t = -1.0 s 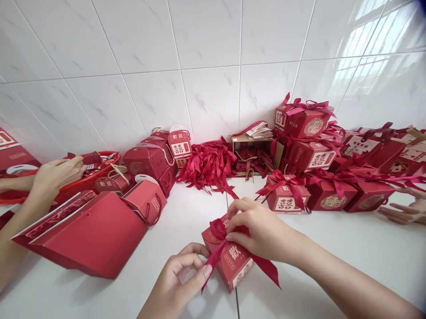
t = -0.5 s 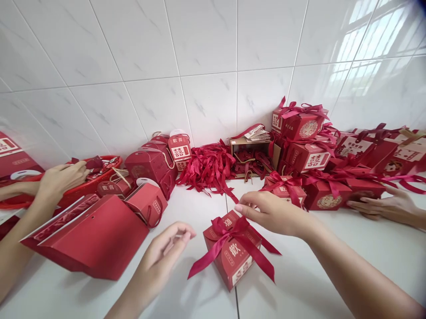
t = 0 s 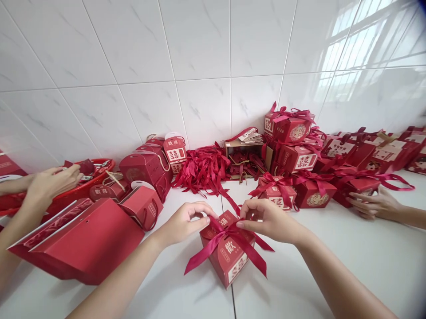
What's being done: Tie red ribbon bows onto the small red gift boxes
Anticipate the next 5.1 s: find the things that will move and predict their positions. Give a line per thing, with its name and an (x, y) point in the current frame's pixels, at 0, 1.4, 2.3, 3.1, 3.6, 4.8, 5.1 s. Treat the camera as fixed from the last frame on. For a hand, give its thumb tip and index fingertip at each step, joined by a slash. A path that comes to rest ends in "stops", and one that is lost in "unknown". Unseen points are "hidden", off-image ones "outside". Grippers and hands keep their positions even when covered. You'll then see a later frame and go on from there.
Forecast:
small red gift box with ribbon bow: (228, 249) (229, 247) (217, 249) (241, 176) (235, 194) (251, 197) (251, 194)
red satin ribbon: (230, 199) (230, 199) (230, 199) (240, 221) (205, 208) (204, 206) (203, 205)
left hand: (211, 219)/(218, 218) (230, 233)/(228, 235) (193, 207)/(197, 212) (237, 235)/(242, 222) (205, 213)/(210, 206) (201, 214)/(207, 206) (201, 215)/(207, 207)
right hand: (237, 223)/(245, 225) (243, 221)/(251, 223) (225, 234)/(219, 233) (249, 162)/(248, 162) (245, 178)/(245, 181) (257, 207)/(253, 179) (260, 200)/(250, 177)

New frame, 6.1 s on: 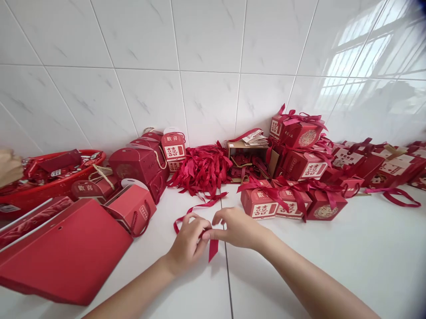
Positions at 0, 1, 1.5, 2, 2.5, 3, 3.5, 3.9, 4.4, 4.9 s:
small red gift box with cord handle: (132, 207) (140, 217) (138, 209) (174, 216) (206, 235) (208, 242) (212, 247) (210, 246) (208, 240) (210, 249)
red satin ribbon: (203, 226) (291, 187) (283, 202) (272, 222) (257, 249) (257, 251) (257, 254) (242, 258) (229, 249) (225, 247)
left hand: (205, 230)/(211, 232) (157, 169)/(153, 169) (144, 205)/(132, 204) (169, 207)/(164, 215) (195, 219)/(205, 220) (204, 223)/(205, 234) (215, 226)/(221, 223) (212, 209)/(215, 219) (199, 203)/(187, 185) (203, 214)/(200, 198)
right hand: (208, 232)/(212, 230) (353, 148)/(367, 165) unknown

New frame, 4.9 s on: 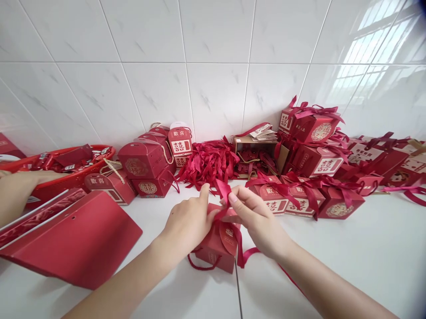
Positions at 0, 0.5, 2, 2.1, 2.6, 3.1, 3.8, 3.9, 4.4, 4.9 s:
small red gift box with cord handle: (217, 243) (218, 240) (228, 248) (230, 247) (229, 247) (227, 245) (229, 244) (230, 243) (234, 248) (231, 249)
red satin ribbon: (238, 241) (245, 249) (263, 255) (263, 255) (263, 253) (254, 241) (232, 223) (233, 223) (233, 222) (229, 223)
left hand: (211, 207)/(207, 192) (202, 202)/(206, 192) (180, 215)/(176, 220) (170, 216)/(167, 218) (208, 216)/(199, 223) (183, 238)/(182, 237) (195, 236)/(208, 222) (201, 232)/(204, 228) (208, 202)/(197, 214) (175, 184)/(182, 179)
right hand: (230, 193)/(232, 209) (220, 209)/(225, 222) (217, 209)/(221, 218) (217, 207)/(223, 216) (220, 208)/(224, 213) (243, 232)/(245, 223) (270, 229)/(267, 234) (274, 222)/(272, 228) (270, 183)/(265, 200) (268, 177)/(260, 158)

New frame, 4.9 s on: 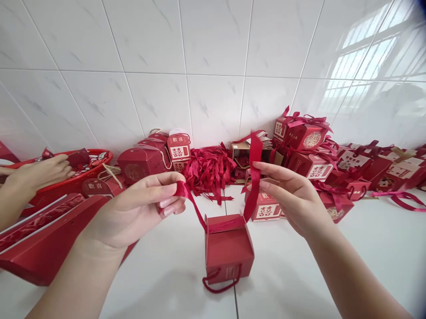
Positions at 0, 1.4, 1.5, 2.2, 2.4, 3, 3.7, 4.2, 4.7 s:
small red gift box with cord handle: (228, 249) (229, 288) (229, 291) (227, 302) (233, 303) (232, 301) (229, 294) (230, 264) (227, 256)
red satin ribbon: (226, 225) (227, 240) (226, 242) (226, 248) (230, 252) (229, 224) (224, 214) (224, 232) (223, 235)
left hand: (177, 189)/(183, 184) (200, 149)/(197, 145) (201, 151)/(199, 146) (192, 153)/(190, 148) (197, 158)/(196, 153) (235, 201)/(223, 187) (212, 200)/(218, 178) (161, 230)/(170, 237) (177, 240)/(180, 237)
right hand: (262, 182)/(255, 165) (273, 159)/(271, 156) (272, 160)/(268, 156) (276, 157)/(274, 153) (273, 160)/(271, 159) (242, 199)/(222, 203) (253, 207)/(228, 195) (288, 234)/(301, 241) (273, 230)/(268, 222)

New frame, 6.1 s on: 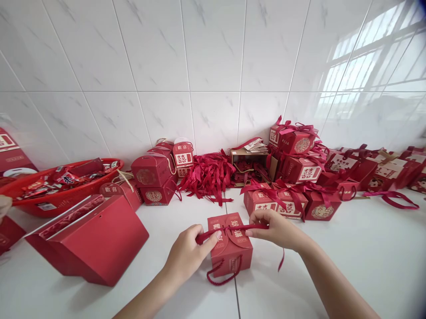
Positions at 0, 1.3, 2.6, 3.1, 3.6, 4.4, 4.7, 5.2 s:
small red gift box with cord handle: (230, 244) (237, 244) (236, 253) (233, 253) (235, 253) (237, 255) (233, 254) (226, 258)
red satin ribbon: (227, 229) (240, 216) (229, 226) (221, 224) (234, 223) (232, 227) (230, 225) (230, 228)
left hand: (217, 232)/(198, 243) (231, 206)/(232, 202) (219, 230)/(210, 239) (238, 204)/(236, 221) (230, 228)/(228, 232) (221, 232)/(222, 235) (224, 224)/(218, 217) (226, 234)/(226, 235)
right hand: (247, 231)/(257, 232) (246, 210)/(243, 223) (236, 224)/(238, 230) (232, 236)/(229, 238) (236, 223)/(241, 231) (235, 227)/(235, 236) (231, 226)/(231, 238) (230, 231)/(225, 239)

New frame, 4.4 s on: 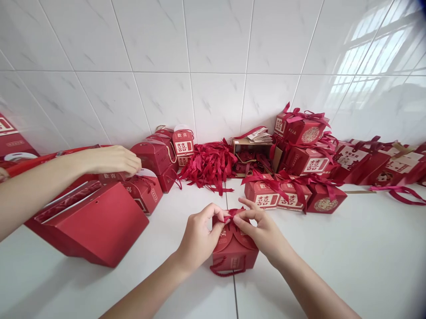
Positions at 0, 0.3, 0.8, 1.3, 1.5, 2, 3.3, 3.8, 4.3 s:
small red gift box with cord handle: (234, 245) (230, 243) (223, 247) (218, 255) (217, 254) (216, 252) (214, 252) (218, 250) (223, 247)
red satin ribbon: (230, 217) (228, 215) (228, 219) (218, 233) (217, 230) (216, 231) (217, 241) (221, 237) (222, 233)
left hand: (219, 222)/(220, 225) (223, 215)/(216, 207) (224, 225)/(224, 225) (216, 229)/(220, 232) (212, 229)/(216, 231) (211, 227)/(216, 228) (217, 232)/(214, 241) (221, 224)/(209, 237) (223, 229)/(205, 240)
right hand: (234, 217)/(233, 227) (230, 217)/(229, 228) (228, 221)/(223, 229) (240, 241)/(232, 220) (222, 235)/(219, 213) (227, 226)/(217, 230) (236, 239)/(211, 255) (238, 242)/(215, 256) (238, 225)/(227, 217)

